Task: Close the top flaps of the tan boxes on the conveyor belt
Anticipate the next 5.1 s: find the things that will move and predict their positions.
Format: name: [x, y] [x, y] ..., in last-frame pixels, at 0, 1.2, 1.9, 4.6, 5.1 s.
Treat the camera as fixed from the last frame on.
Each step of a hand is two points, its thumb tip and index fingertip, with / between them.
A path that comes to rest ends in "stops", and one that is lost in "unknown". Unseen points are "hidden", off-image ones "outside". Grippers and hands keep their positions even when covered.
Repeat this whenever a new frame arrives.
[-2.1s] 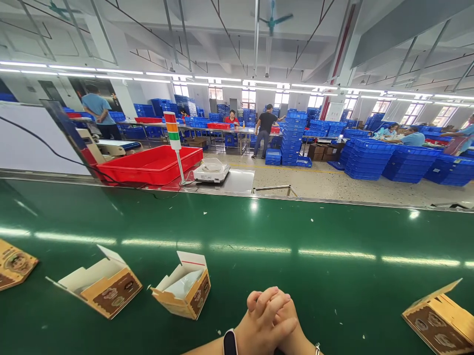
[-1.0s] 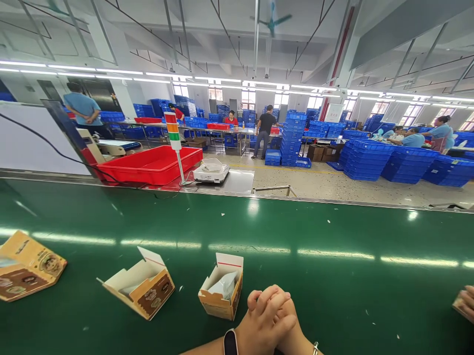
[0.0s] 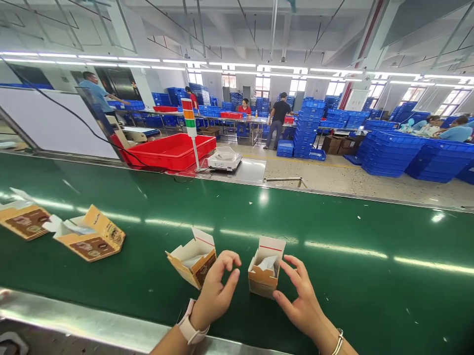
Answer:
tan cardboard box: [265, 271] [303, 278] [432, 302] stops
tan cardboard box: [194, 261] [194, 261] [250, 271] [443, 318] [443, 318]
left hand: [236, 269]/[238, 272] [300, 271]/[299, 259] [232, 267]/[238, 256] unknown
right hand: [276, 289]/[277, 263] [304, 271]/[304, 259] [254, 286]/[256, 260] unknown

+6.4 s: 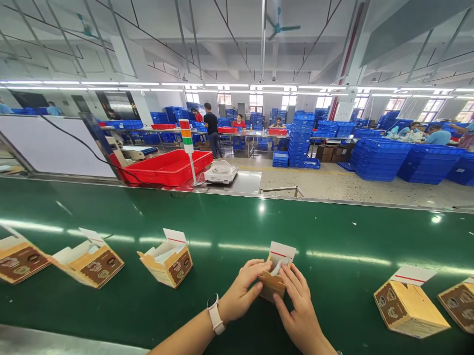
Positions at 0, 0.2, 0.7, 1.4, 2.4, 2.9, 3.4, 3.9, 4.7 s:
tan cardboard box: [276, 276] [282, 274] [298, 280] [317, 287] outside stops
tan cardboard box: [169, 262] [169, 262] [169, 262] [169, 262] [169, 262] [169, 262] [270, 267] [284, 268] hidden
left hand: [261, 284]/[271, 268] [276, 277]/[281, 285] [297, 267]/[295, 278] [299, 266]/[300, 264] [272, 313]/[276, 332] [234, 284]/[228, 296] [262, 279]/[268, 259] [285, 270]/[291, 271] unknown
right hand: [277, 293]/[278, 270] [282, 285]/[275, 279] [304, 267]/[309, 289] [327, 273]/[334, 271] [384, 320]/[339, 315] [294, 289]/[290, 286] [267, 286]/[262, 263] [287, 260]/[283, 274] [316, 267]/[327, 259]

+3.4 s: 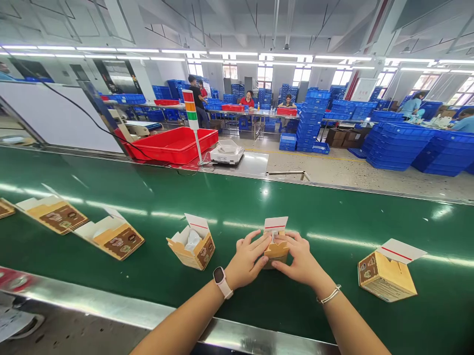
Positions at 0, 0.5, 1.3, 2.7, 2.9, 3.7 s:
tan cardboard box: [276, 247] [289, 249] hidden [350, 273] stops
tan cardboard box: [193, 247] [193, 247] [193, 247] [268, 267] [272, 269] [303, 265]
tan cardboard box: [111, 237] [111, 237] [111, 237] [111, 237] [111, 237] [213, 256]
left hand: [268, 257]/[274, 239] [290, 250]/[296, 252] unknown
right hand: [272, 263]/[268, 242] [293, 242]/[288, 254] [320, 250]/[332, 244] [266, 255]/[275, 245] [267, 260]/[276, 248] [232, 296]/[237, 259]

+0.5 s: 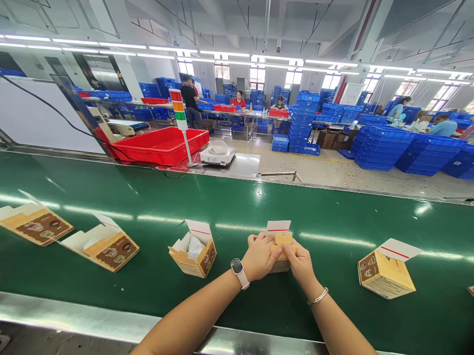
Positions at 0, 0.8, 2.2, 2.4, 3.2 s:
tan cardboard box: [279, 248] hidden [337, 270] stops
tan cardboard box: [194, 252] [194, 252] [257, 267] [262, 269] [293, 264]
tan cardboard box: [107, 247] [107, 247] [107, 247] [107, 247] [201, 260]
right hand: [283, 242]/[278, 254] [310, 249]/[321, 242] [256, 256]/[266, 246] [258, 261]/[267, 248] [221, 299]/[227, 262]

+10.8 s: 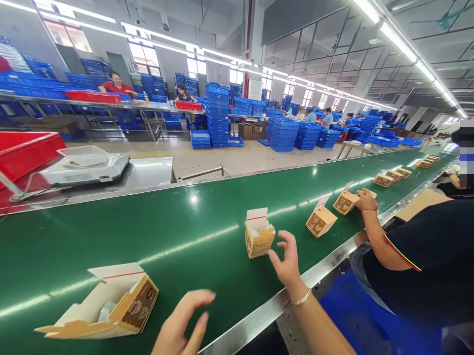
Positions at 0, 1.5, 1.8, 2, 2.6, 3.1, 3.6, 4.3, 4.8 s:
tan cardboard box: [259, 237] [285, 223] [306, 205] stops
tan cardboard box: [111, 306] [111, 306] [111, 306] [111, 306] [230, 250] [251, 236] stops
tan cardboard box: hidden hidden outside outside outside outside outside [147, 265] [177, 258]
left hand: [206, 311]/[216, 298] [285, 259]/[289, 261] [178, 306]/[181, 305] [174, 284]/[179, 260] [233, 245]/[227, 237] [238, 244]/[232, 236] outside [149, 270]/[153, 273] [184, 249]/[180, 241]
right hand: [269, 253]/[274, 237] [287, 213]/[288, 214] [291, 224]/[303, 217] [245, 263]/[245, 243] [235, 244]/[241, 233] [260, 233]/[266, 227] outside/[144, 329] [159, 280]/[158, 261] [189, 249]/[196, 234]

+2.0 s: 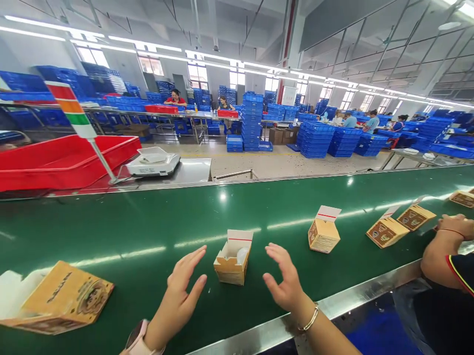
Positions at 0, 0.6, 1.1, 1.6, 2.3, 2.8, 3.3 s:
tan cardboard box: [233, 261] [254, 256] [278, 246] stops
tan cardboard box: [63, 298] [63, 298] [63, 298] [63, 298] [184, 253] [206, 252] [220, 249]
left hand: [201, 276]/[207, 254] [255, 251]/[250, 240] [260, 250]/[255, 241] [97, 301]/[81, 266] [184, 257]/[186, 260] [213, 244]/[209, 236] [79, 309]/[18, 328]
right hand: [266, 272]/[268, 251] [257, 250]/[264, 239] [284, 244]/[290, 238] [183, 343]/[175, 310] [190, 269]/[191, 250] [215, 245]/[223, 233] [174, 330]/[168, 299]

